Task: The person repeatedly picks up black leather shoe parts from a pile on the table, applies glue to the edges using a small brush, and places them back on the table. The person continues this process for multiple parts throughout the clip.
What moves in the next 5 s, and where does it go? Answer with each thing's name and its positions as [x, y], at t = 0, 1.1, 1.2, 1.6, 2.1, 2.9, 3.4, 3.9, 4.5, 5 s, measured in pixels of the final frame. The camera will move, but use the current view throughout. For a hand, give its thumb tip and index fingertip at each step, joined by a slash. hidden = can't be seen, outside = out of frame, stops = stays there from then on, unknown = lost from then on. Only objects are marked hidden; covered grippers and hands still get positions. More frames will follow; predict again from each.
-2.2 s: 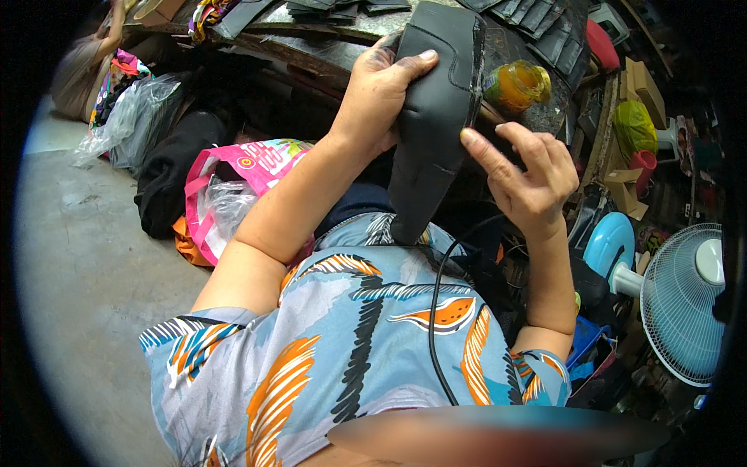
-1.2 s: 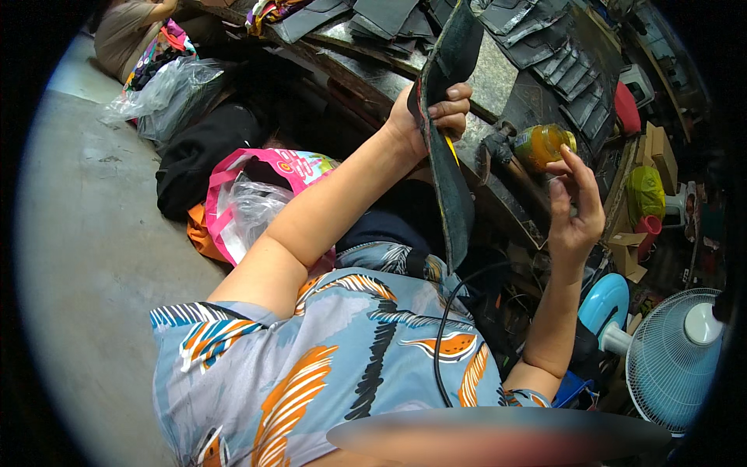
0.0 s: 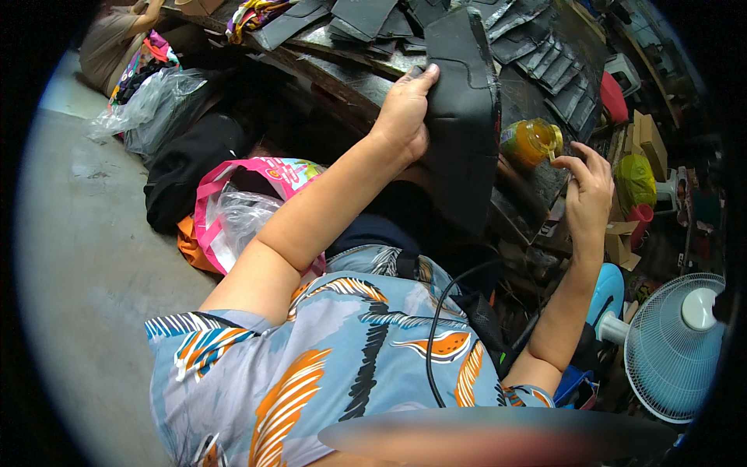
black leather shoe part: [462, 117] [493, 154] [493, 156] [479, 149] [477, 163] [496, 118] [518, 120] [523, 132] [515, 116] [523, 106]
left hand: [432, 65]/[448, 64] [477, 139]/[485, 102] [477, 138]/[485, 101] [477, 130]/[480, 95] [480, 133]/[483, 94] [482, 138]/[481, 73] [521, 119]/[515, 72] [529, 133]/[526, 81] [513, 103]/[517, 74] [514, 120]/[510, 60]
right hand: [575, 171]/[564, 147] [547, 159]/[551, 113] [548, 161]/[552, 116] [530, 185]/[524, 154] [524, 189]/[527, 158] [574, 163]/[563, 146] [571, 193]/[588, 150] [546, 165]/[562, 127] [513, 209]/[498, 184] [537, 170]/[591, 122]

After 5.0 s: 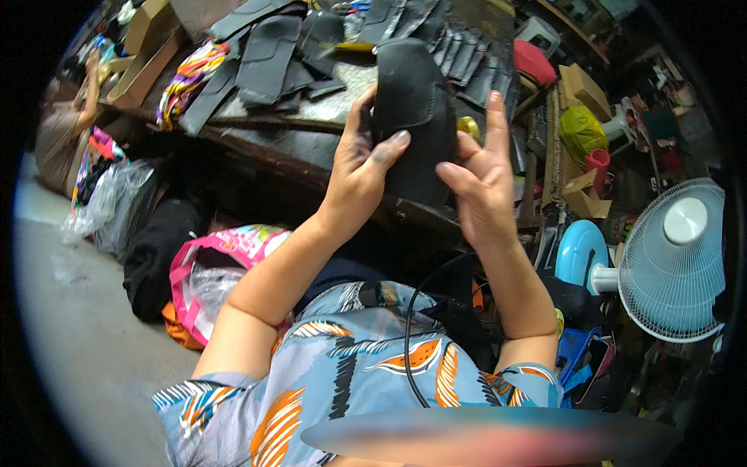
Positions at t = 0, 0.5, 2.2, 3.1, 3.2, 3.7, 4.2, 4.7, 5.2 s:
black leather shoe part: [413, 114] [537, 47] [500, 93] [509, 45] [512, 46] [550, 52] [530, 76] [502, 97] [484, 101]
left hand: [405, 133]/[387, 78] [400, 130]/[390, 94] [395, 136]/[386, 109] [389, 138]/[383, 113] [389, 138]/[382, 114] [389, 138]/[382, 114] [389, 138]/[384, 114] [391, 136]/[385, 115] [391, 126]/[388, 99]
right hand: [443, 168]/[492, 100] [538, 80]/[594, 53] [504, 130]/[541, 114] [481, 106]/[471, 63] [481, 106]/[470, 63] [522, 104]/[561, 76] [520, 108]/[561, 92] [507, 115]/[548, 101] [507, 129]/[534, 101]

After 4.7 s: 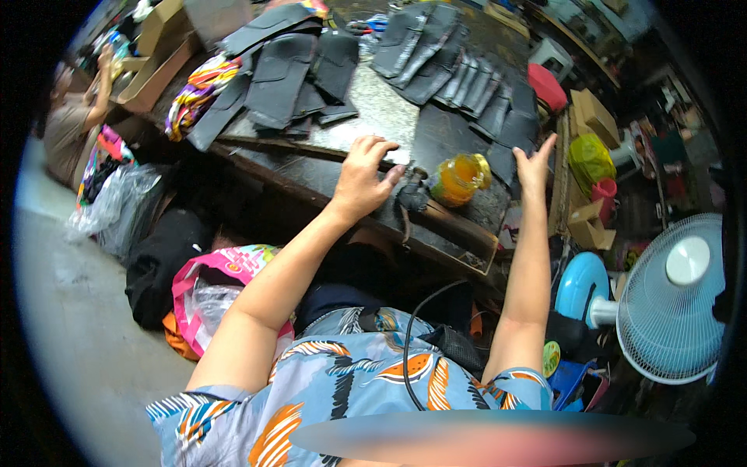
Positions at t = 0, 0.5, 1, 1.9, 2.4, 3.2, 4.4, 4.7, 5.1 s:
black leather shoe part: [514, 140] [502, 150] stops
black leather shoe part: [280, 76] [280, 76] [282, 69] [363, 166] [361, 174] [381, 190] [409, 221] [403, 222] [403, 215]
left hand: [400, 167]/[394, 146] [401, 158]/[399, 131] [351, 78]/[327, 39] [348, 190]/[341, 155] [366, 167]/[333, 131] [379, 208]/[380, 186] [398, 221]/[406, 186] [400, 209]/[407, 181] [401, 183]/[405, 164]
right hand: [516, 146]/[558, 133] [515, 162]/[544, 134] [511, 194]/[532, 150] [502, 178]/[479, 160] [495, 166]/[472, 157] [542, 187]/[547, 159] [487, 184]/[470, 149] [482, 216]/[451, 185] [459, 254]/[435, 221]

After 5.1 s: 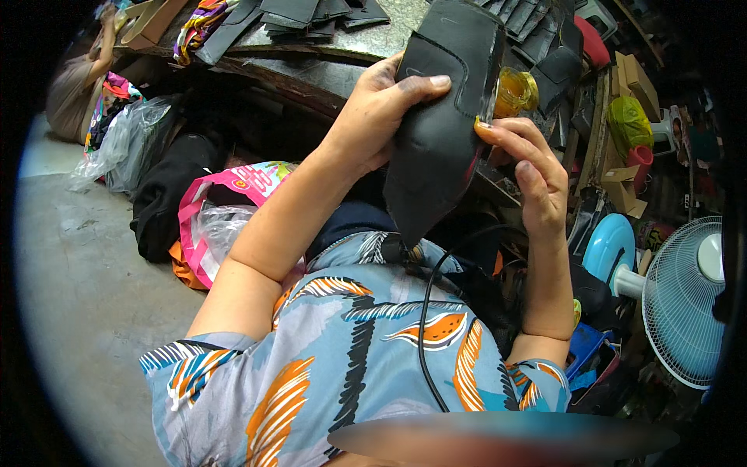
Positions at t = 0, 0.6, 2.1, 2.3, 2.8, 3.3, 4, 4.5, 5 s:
black leather shoe part: [444, 117] [439, 122] [426, 105] [427, 88] [432, 62] [448, 87] [457, 70] [470, 74] [566, 51]
left hand: [442, 79]/[446, 63] [451, 92]/[448, 59] [426, 143]/[424, 56] [422, 128]/[415, 47] [433, 67]/[420, 29] [446, 82]/[440, 48] [453, 62]/[458, 25] [476, 78]/[461, 37] [428, 77]/[416, 38]
right hand: [508, 170]/[482, 129] [512, 127]/[507, 81] [543, 99]/[518, 80] [550, 104]/[530, 85] [557, 125]/[543, 74] [529, 103]/[519, 58] [503, 164]/[478, 127] [553, 96]/[571, 53] [589, 41]/[630, 32]

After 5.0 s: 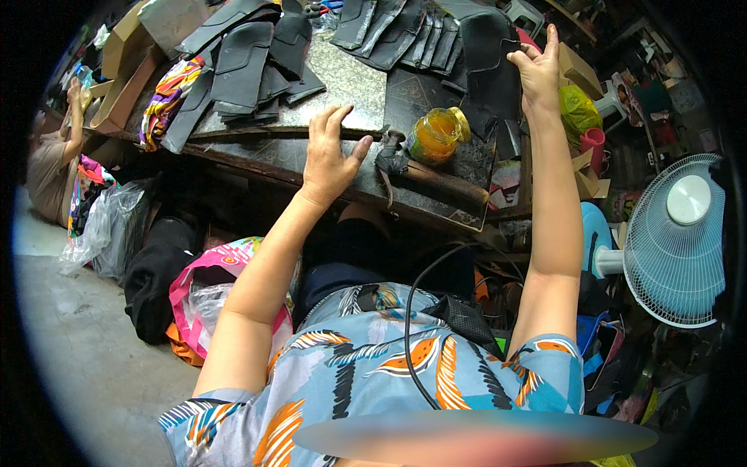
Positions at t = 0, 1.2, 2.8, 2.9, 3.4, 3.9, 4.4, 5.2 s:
black leather shoe part: [490, 70] [472, 75] [447, 79] stops
black leather shoe part: [238, 74] [238, 74] [247, 34] [241, 18] [298, 96] [382, 141] [367, 176] [358, 175]
left hand: [368, 135]/[350, 102] [369, 139]/[355, 111] [244, 29]/[221, 30] [246, 30]/[220, 25] [315, 124]/[269, 88] [372, 191]/[317, 129] [365, 164]/[368, 142] [353, 149]/[357, 128]
right hand: [509, 53]/[547, 26] [485, 80]/[515, 49] [489, 141]/[468, 129] [488, 149]/[468, 135] [479, 160]/[462, 136] [431, 126]/[485, 72] [433, 127]/[416, 88] [433, 176]/[397, 171]

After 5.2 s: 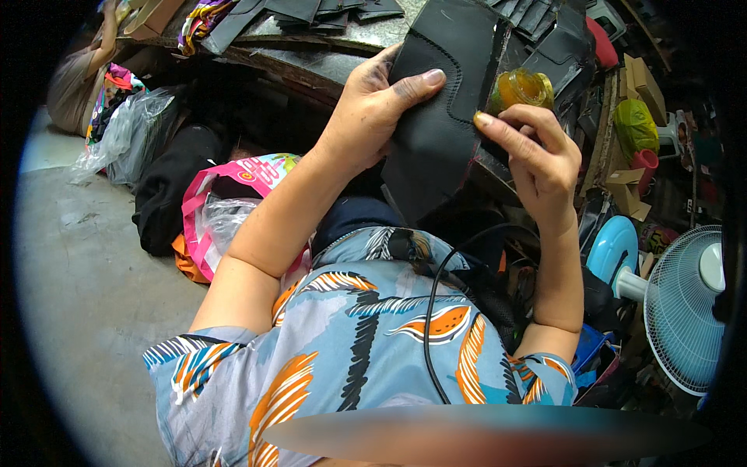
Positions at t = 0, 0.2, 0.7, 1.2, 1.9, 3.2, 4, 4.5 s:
black leather shoe part: [444, 105] [442, 107] [430, 104] [433, 87] [457, 103] [436, 126] [432, 128] [427, 123]
left hand: [441, 76]/[444, 58] [446, 79]/[449, 61] [430, 63]/[435, 48] [423, 74]/[419, 45] [441, 99]/[451, 73] [447, 78]/[448, 55] [451, 74]/[449, 57] [430, 60]/[426, 41]
right hand: [513, 135]/[482, 115] [517, 134]/[499, 99] [496, 144]/[467, 111] [551, 97]/[526, 82] [558, 95]/[540, 41] [520, 104]/[514, 62] [512, 137]/[489, 111] [541, 134]/[519, 110]

